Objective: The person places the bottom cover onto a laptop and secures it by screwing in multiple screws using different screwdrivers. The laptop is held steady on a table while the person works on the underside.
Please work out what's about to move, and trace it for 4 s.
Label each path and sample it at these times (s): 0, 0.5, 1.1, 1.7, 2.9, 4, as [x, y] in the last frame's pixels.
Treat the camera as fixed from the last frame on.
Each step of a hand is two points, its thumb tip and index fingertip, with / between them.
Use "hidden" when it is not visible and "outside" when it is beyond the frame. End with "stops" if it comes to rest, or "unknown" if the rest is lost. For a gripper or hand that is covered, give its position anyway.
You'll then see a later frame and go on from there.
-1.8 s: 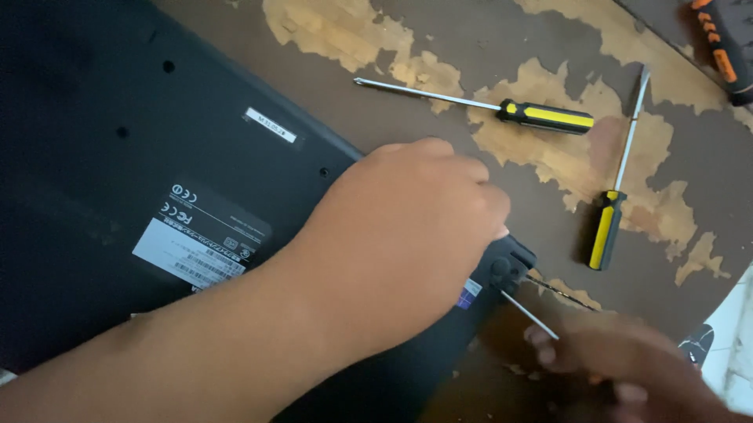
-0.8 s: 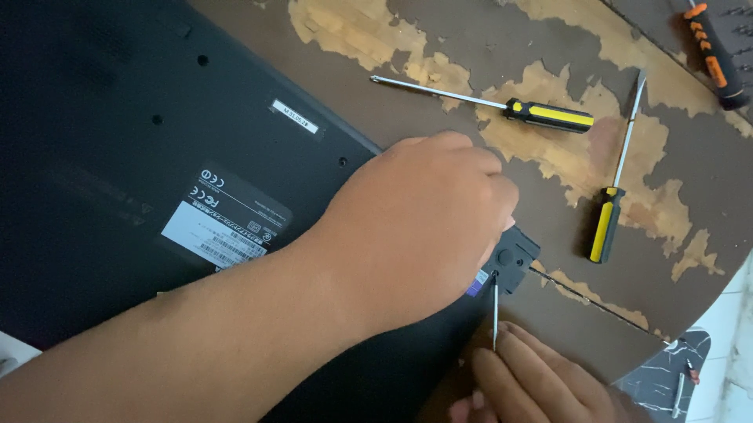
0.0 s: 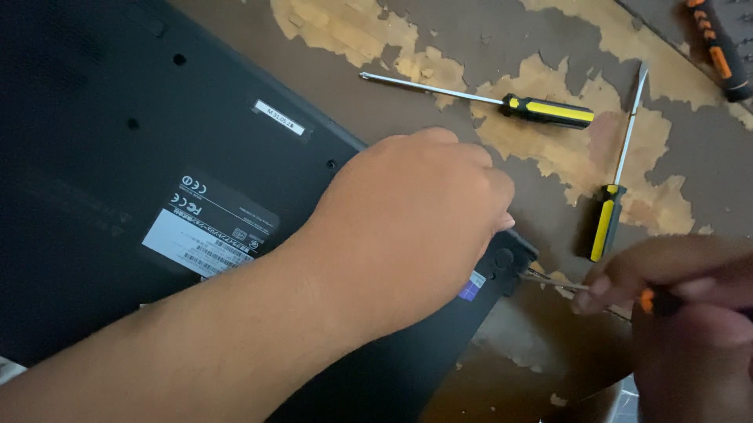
orange and black precision screwdriver: [657, 302] [637, 281] [595, 350] [678, 193] [736, 310] [509, 302]
left hand: [500, 211]/[459, 244] [501, 210]/[459, 244] [500, 214]/[462, 233] [494, 215]/[462, 232] [507, 216]/[465, 231] [431, 211]/[443, 248]
right hand: [729, 318]/[672, 300] [686, 271]/[663, 269] [599, 352]/[593, 341] [619, 187]/[623, 228] [663, 303]/[670, 307] outside/[643, 416]

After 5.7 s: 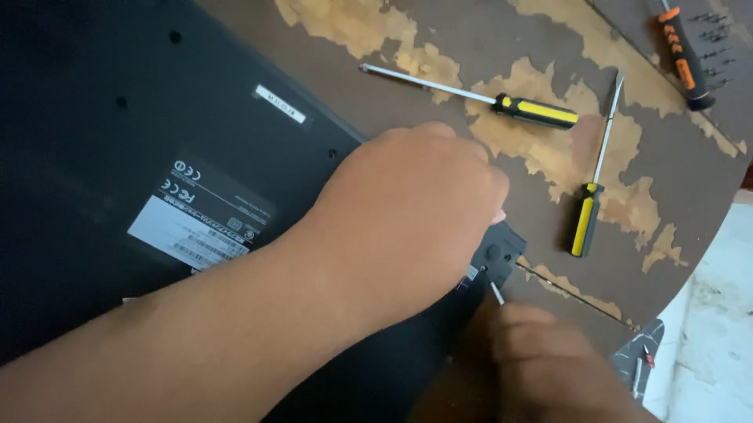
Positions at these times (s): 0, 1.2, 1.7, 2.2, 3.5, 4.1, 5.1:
orange and black precision screwdriver: [499, 297] hidden hidden [562, 343] [629, 290] [679, 243] [668, 288]
left hand: [446, 207]/[445, 238] [491, 224]/[493, 222] [477, 224]/[483, 233] [495, 242]/[485, 244] [434, 219]/[445, 254] [481, 205]/[467, 231] [495, 210]/[452, 230]

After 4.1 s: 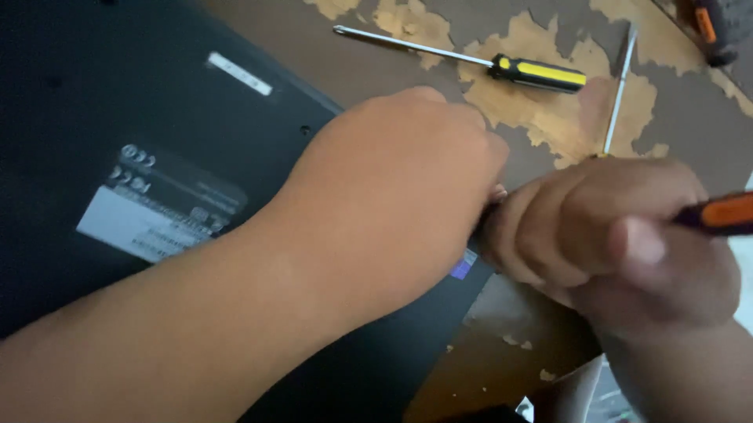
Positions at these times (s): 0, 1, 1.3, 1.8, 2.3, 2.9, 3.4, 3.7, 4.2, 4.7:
orange and black precision screwdriver: [700, 217] [685, 276] [690, 287] hidden hidden hidden [705, 367] [710, 378] [722, 378] hidden
left hand: [466, 183]/[453, 213] [482, 187]/[435, 212] [488, 188]/[446, 207] [481, 199]/[445, 201] [470, 190]/[409, 219] [467, 182]/[425, 221] [480, 177]/[423, 213] [490, 180]/[436, 214] [495, 179]/[429, 210] [506, 189]/[471, 191]
right hand: [631, 233]/[629, 268] [613, 299]/[621, 305] [615, 307]/[624, 298] [621, 320]/[615, 317] [510, 318]/[604, 308] [537, 306]/[602, 309] [529, 307]/[597, 327] [629, 318]/[577, 343] [637, 326]/[583, 346] outside

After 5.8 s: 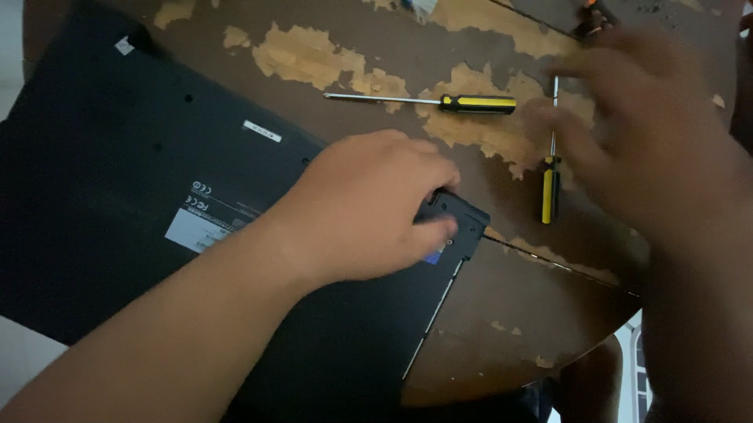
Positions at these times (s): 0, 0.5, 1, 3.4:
yellow and black Phillips screwdriver: [440, 102] [575, 56] [612, 217] hidden
left hand: [443, 222]/[447, 194] [461, 247]/[446, 205] [450, 211]/[450, 198] [443, 223]/[462, 238]
right hand: [547, 120]/[551, 65] [641, 59]/[677, 38] outside unknown

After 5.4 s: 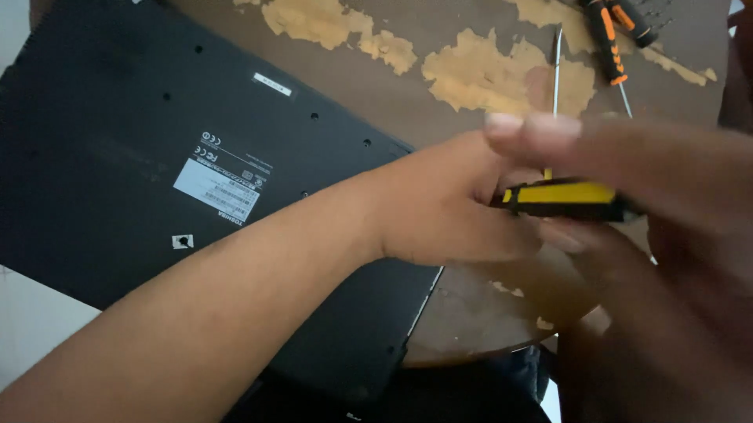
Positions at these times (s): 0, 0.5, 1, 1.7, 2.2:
yellow and black Phillips screwdriver: hidden hidden [542, 191] [630, 185] outside
left hand: [532, 227]/[590, 195] [537, 235]/[521, 255] [490, 194]/[522, 187] [458, 176]/[443, 172] [490, 235]/[475, 156]

